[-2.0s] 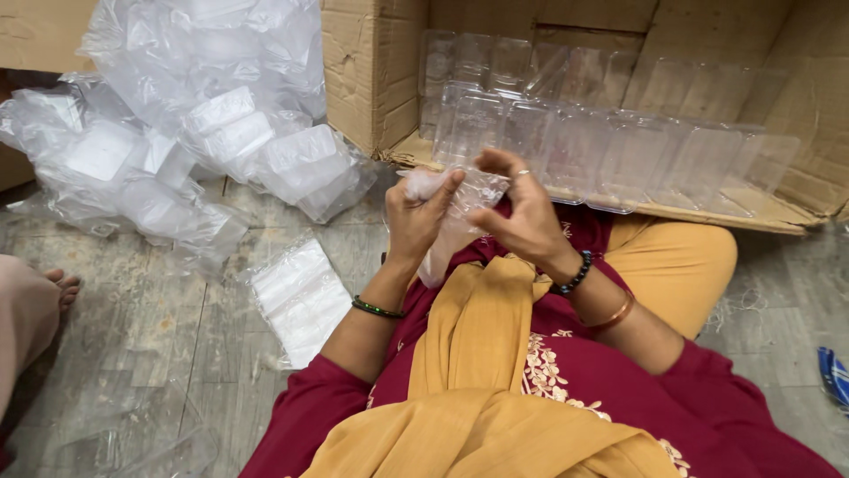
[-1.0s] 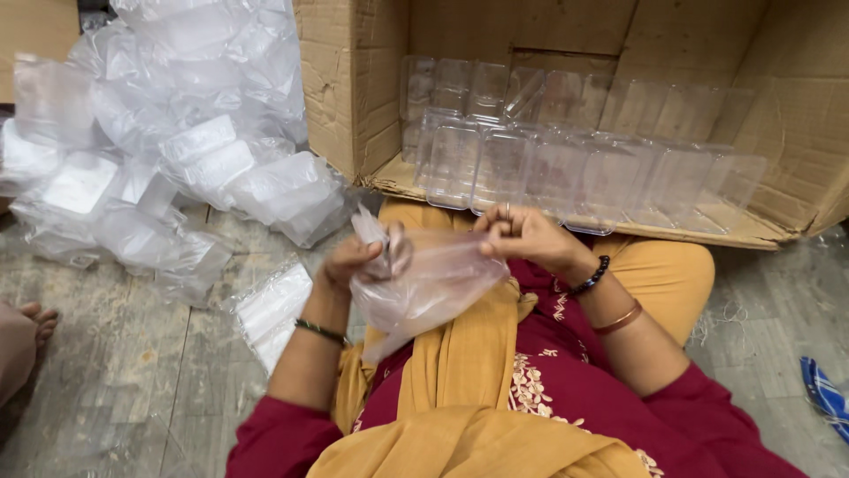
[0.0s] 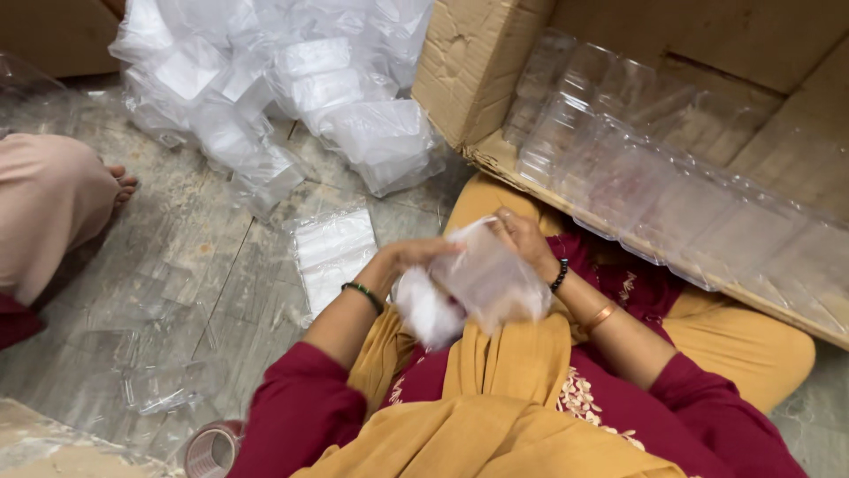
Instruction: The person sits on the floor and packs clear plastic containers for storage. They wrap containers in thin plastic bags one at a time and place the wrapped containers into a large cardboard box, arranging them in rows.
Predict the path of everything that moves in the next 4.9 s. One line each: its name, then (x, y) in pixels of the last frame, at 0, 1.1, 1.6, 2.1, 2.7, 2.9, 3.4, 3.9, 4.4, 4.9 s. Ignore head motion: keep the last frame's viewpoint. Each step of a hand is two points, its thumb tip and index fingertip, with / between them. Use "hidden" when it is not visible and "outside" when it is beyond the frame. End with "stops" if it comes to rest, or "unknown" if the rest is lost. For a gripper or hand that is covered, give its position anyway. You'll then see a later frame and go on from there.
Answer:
bunch of thin plastic bags: (424, 308) (493, 192) (544, 240) (535, 254) (475, 258) (513, 221) (459, 286) (350, 247) (337, 198) (348, 175)
clear plastic container: hidden hidden (629, 188) (629, 188) (629, 188) (602, 192) (484, 237) (348, 153) (365, 133) (368, 94)
heap of bagged containers: (352, 113) (352, 113) (352, 113) (352, 113) (352, 113) (352, 113) (352, 113) (352, 113) (348, 97) (337, 67)
left hand: (463, 242)/(471, 254) (466, 134)/(484, 143) (562, 201)/(563, 197) (546, 211)/(547, 218) (505, 215)/(520, 223) (563, 173)/(572, 163) (475, 214)/(480, 223) (320, 151)/(331, 160) (329, 96)/(329, 120) (325, 72)/(295, 119)
right hand: (496, 212)/(494, 226) (526, 169)/(521, 168) (598, 201)/(588, 201) (594, 212)/(582, 220) (601, 249)/(597, 241) (649, 181)/(661, 166) (517, 223)/(510, 231) (458, 199)/(461, 181) (403, 179)/(437, 190) (387, 111)/(390, 140)

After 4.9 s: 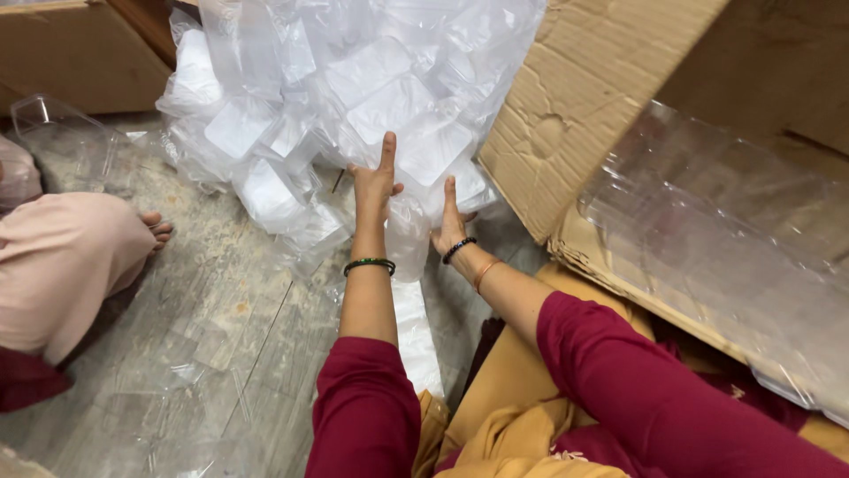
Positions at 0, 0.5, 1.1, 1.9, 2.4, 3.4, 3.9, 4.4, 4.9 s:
bunch of thin plastic bags: (405, 236) (417, 188) (434, 160) (601, 344) (687, 430) (631, 418) (612, 414) (619, 410) (590, 373)
clear plastic container: (432, 150) (436, 97) (444, 73) hidden hidden hidden hidden hidden hidden
clear plastic container: hidden hidden hidden hidden hidden (836, 373) (836, 373) (836, 373) (712, 339)
heap of bagged containers: (405, 126) (405, 70) (417, 40) (444, 135) stops
left hand: (392, 131)/(347, 168) (407, 78)/(353, 133) (422, 92)/(395, 96) (609, 264)/(628, 257) (738, 352)/(739, 318) (747, 375)/(729, 377) (709, 379)/(710, 381) (667, 368)/(673, 369) (653, 287)/(661, 287)
right hand: (454, 170)/(444, 190) (474, 109)/(469, 149) (500, 74)/(486, 138) (663, 348)/(680, 303) (746, 462)/(820, 418) (750, 381)/(729, 376) (731, 370)/(714, 378) (765, 445)/(746, 414) (763, 347)/(756, 355)

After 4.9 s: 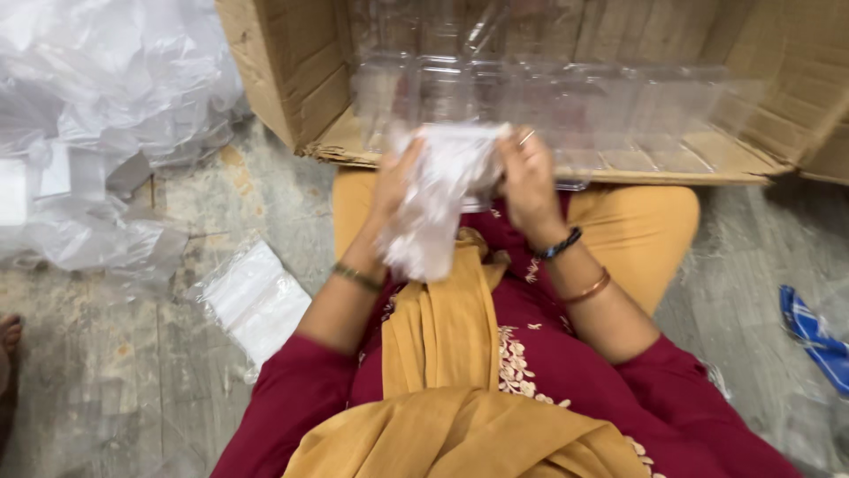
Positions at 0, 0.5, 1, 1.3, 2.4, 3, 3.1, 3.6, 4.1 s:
bunch of thin plastic bags: (418, 239) (350, 327) (281, 252) (282, 206) (443, 245) (510, 227) (464, 240) (357, 299) hidden
clear plastic container: (464, 159) (386, 267) (227, 191) (195, 171) stops
clear plastic container: (573, 130) (573, 130) (573, 130) (573, 130) (573, 130) (543, 142) (505, 180) (372, 255) (259, 189)
left hand: (422, 143)/(437, 141) (357, 236)/(378, 240) (224, 187)/(220, 203) (231, 166)/(262, 161) (442, 206)/(458, 209) (497, 122)/(502, 124) (431, 158)/(443, 155) (322, 238)/(355, 235) (266, 190)/(246, 220)
right hand: (506, 146)/(504, 155) (379, 203)/(391, 207) (372, 221)/(371, 209) (336, 196)/(336, 164) (519, 203)/(513, 212) (565, 151)/(565, 122) (497, 184)/(485, 162) (362, 204)/(358, 204) (439, 110)/(439, 101)

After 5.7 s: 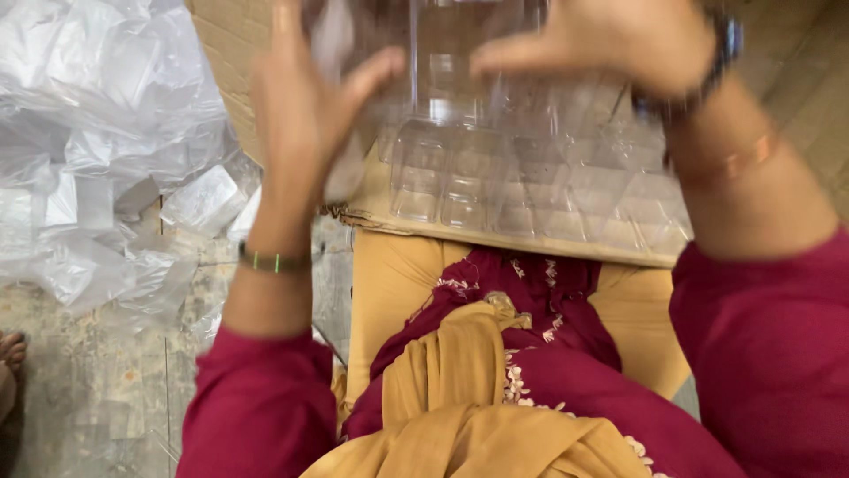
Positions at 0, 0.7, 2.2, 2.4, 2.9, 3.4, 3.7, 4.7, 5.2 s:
bunch of thin plastic bags: (340, 173) (381, 281) (357, 283) (378, 301) (239, 349) (369, 358) (370, 360) (310, 359) (325, 342)
set of clear plastic containers: (444, 60) (481, 195) (473, 196) stops
clear plastic container: hidden hidden (493, 56) (380, 203) (411, 212) (386, 294) (383, 292) (402, 292) (411, 290)
left hand: (401, 67)/(326, 28) (437, 217)/(391, 177) (392, 260)/(340, 190) (390, 269)/(318, 164) (192, 289)/(128, 268) (308, 298)/(318, 224) (348, 306)/(329, 230) (413, 320)/(349, 260) (435, 331)/(369, 264)

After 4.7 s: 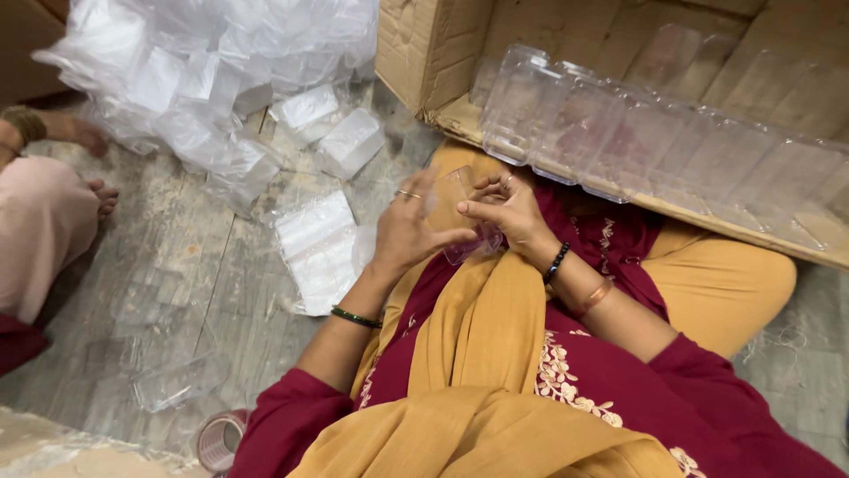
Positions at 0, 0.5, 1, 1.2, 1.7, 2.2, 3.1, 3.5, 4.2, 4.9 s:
bunch of thin plastic bags: (371, 242) (383, 241) (390, 241) (389, 243) (392, 240) (395, 237) (444, 146) (425, 182) (390, 231) (384, 225)
clear plastic container: (464, 212) (466, 222) (467, 221) (470, 216) (469, 218) (473, 222) (706, 188) (671, 170) stops
clear plastic container: hidden hidden hidden hidden hidden hidden (673, 66) (673, 66) (634, 73) (730, 193)
left hand: (471, 234)/(432, 160) (483, 261)/(443, 179) (486, 261)/(444, 180) (485, 260)/(443, 179) (486, 260)/(451, 180) (488, 267)/(449, 186) (486, 152)/(457, 122) (493, 156)/(478, 132) (460, 194)/(452, 199) (457, 183)/(444, 189)
right hand: (466, 206)/(477, 185) (467, 212)/(476, 203) (466, 214)/(475, 205) (467, 214)/(469, 190) (467, 215)/(467, 185) (467, 208)/(469, 187) (700, 201)/(765, 171) (652, 193)/(712, 169) (605, 72)/(646, 32) (710, 198)/(779, 168)

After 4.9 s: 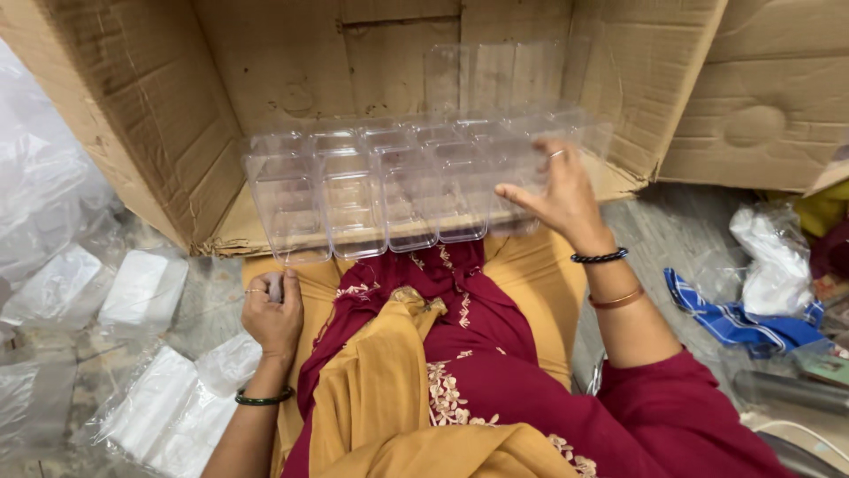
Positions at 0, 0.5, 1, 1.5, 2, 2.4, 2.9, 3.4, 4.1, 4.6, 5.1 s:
bunch of thin plastic bags: (232, 361) (241, 366) (240, 356) (234, 361) (253, 355) (235, 368) (226, 361) (304, 298) (316, 312) (318, 321) (255, 363)
clear plastic container: (448, 77) (455, 85) (587, 58) (564, 180) (562, 203) hidden hidden hidden hidden hidden hidden
clear plastic container: hidden hidden (496, 71) (496, 71) (488, 81) (534, 116) (607, 172) (608, 212) stops
left hand: (290, 270)/(280, 281) (296, 283)/(289, 294) (288, 283)/(282, 300) (284, 275)/(277, 292) (295, 291)/(288, 301) (288, 289)/(281, 301) (277, 269)/(269, 278) (220, 268)/(248, 212) (292, 254)/(297, 248) (303, 264)/(315, 264) (238, 298)/(243, 292)
right hand: (505, 189)/(539, 140) (432, 86)/(463, 53) (647, 73)/(698, 46) (563, 172)/(599, 139) (469, 88)/(493, 57) unknown

